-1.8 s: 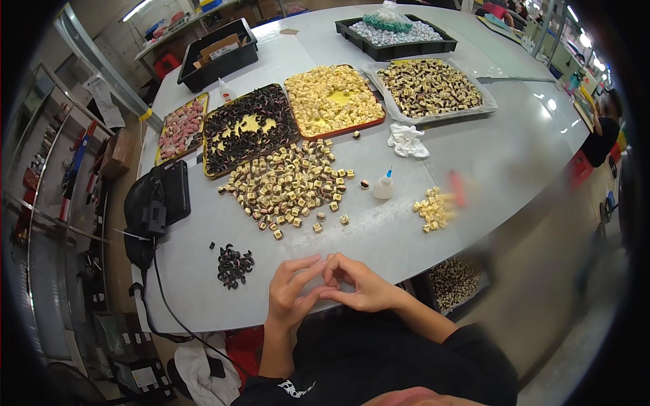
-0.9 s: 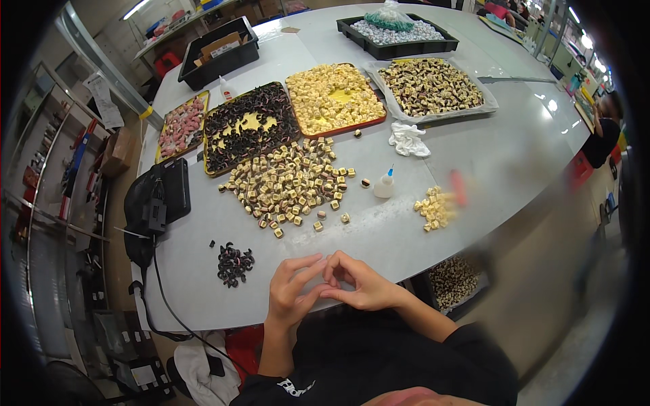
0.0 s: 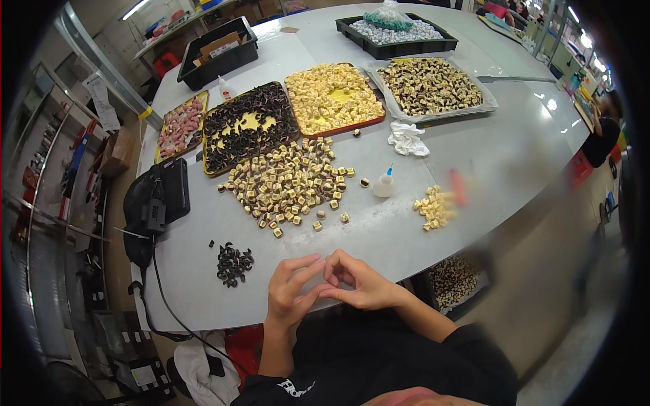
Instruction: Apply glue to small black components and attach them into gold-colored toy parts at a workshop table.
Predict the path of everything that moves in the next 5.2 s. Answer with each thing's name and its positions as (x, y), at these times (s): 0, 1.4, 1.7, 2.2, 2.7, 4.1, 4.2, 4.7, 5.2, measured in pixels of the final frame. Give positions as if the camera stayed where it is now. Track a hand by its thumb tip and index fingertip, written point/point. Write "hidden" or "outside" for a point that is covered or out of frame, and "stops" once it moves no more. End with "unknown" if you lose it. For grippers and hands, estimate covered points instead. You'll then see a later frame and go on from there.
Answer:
right hand: (323, 296)/(329, 279) (320, 292)/(327, 276) (319, 293)/(326, 277) (320, 294)/(325, 279) (322, 296)/(326, 282) (355, 227)/(370, 199) (356, 223)/(369, 195) (353, 216)/(357, 205) (418, 190)/(407, 185)

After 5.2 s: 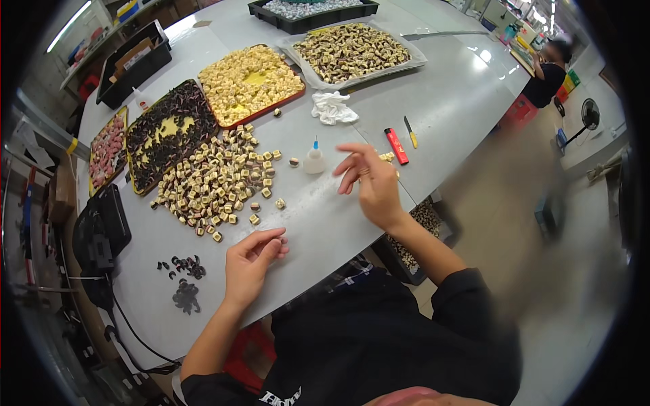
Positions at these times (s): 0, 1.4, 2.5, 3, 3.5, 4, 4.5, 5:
glue bottle with blue nozzle: (315, 160) (282, 148) (289, 171) (279, 182) (277, 185) (277, 188) (280, 185) (282, 184)
small black curved piece: (283, 240) (277, 217) (288, 232) stops
left hand: (276, 245)/(282, 234) (275, 223)/(278, 212) (289, 243)/(292, 228) (289, 248)/(289, 227) (289, 250)/(290, 229) unknown
right hand: (352, 158)/(339, 156) (286, 149)/(280, 139) (320, 130)/(283, 149) (298, 163)/(286, 147) (297, 163)/(284, 149) (293, 166)/(286, 150) (298, 163)/(293, 145) (304, 166)/(295, 147)

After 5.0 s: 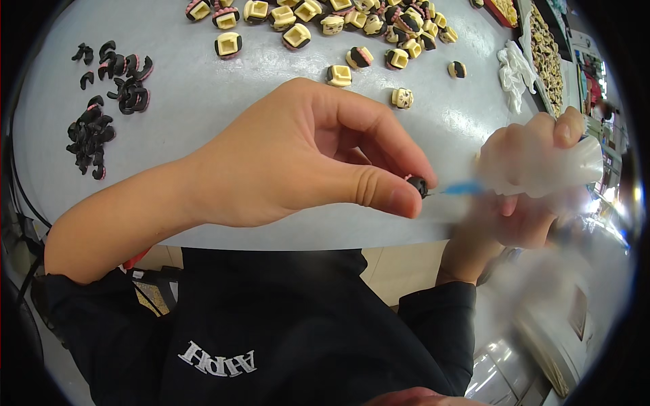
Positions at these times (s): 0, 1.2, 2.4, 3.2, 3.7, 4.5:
glue bottle with blue nozzle: (548, 168) (510, 55) (502, 63) stops
small black curved piece: (416, 186) (391, 163) (375, 150) (392, 156) (398, 165) (410, 185)
small gold toy part: hidden hidden (488, 170) (403, 168) (403, 176) (409, 195)
left hand: (412, 236)/(421, 183) (379, 182)/(394, 158) (370, 173)/(380, 143) (380, 179)/(414, 150) (383, 187)/(417, 155) (377, 192)/(423, 169)
right hand: (579, 205)/(559, 122) (538, 66)/(550, 61) (480, 174)/(484, 158) (409, 187)/(411, 157) (412, 184)/(412, 141) (419, 208)/(417, 139)

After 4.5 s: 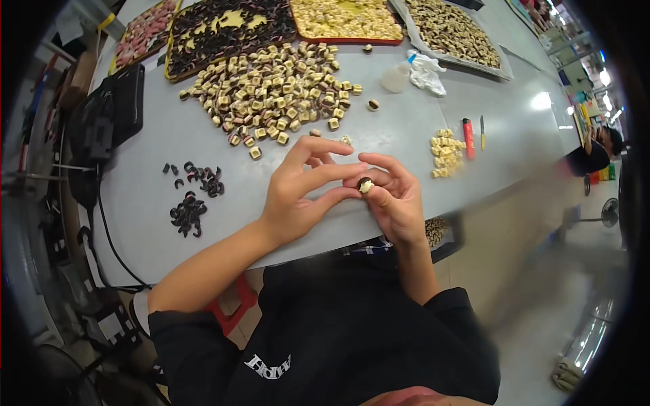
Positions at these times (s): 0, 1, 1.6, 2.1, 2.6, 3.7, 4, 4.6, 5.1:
glue bottle with blue nozzle: (397, 76) (397, 76) (397, 76) (397, 76) (397, 76) (395, 75) (385, 86) (402, 108) (391, 114)
small black curved piece: hidden hidden hidden (337, 148) (334, 164) (331, 152) (335, 151) (346, 169) (348, 173)
left hand: (352, 195)/(359, 169) (353, 211)/(363, 203) (333, 236)/(338, 240) (316, 154)/(323, 138) (324, 164)/(328, 148) (332, 163)/(332, 144) (334, 163)/(335, 143) (347, 184)/(349, 163) (348, 188)/(351, 166)
right hand: (372, 189)/(359, 158) (303, 169)/(293, 149) (237, 172)/(222, 164) (352, 160)/(353, 153) (351, 170)/(355, 167) (396, 78)/(403, 62) (397, 84)/(379, 72) (429, 102)/(395, 94) (415, 109)/(383, 98)

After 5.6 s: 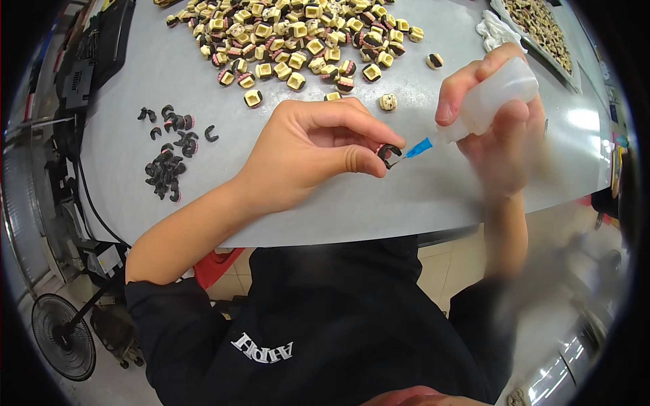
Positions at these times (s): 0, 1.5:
glue bottle with blue nozzle: (494, 98) (577, 64)
small black curved piece: (389, 153) (377, 140)
left hand: (383, 176)/(395, 143) (374, 159)/(385, 135)
right hand: (533, 111)/(474, 65) (583, 62)/(574, 38)

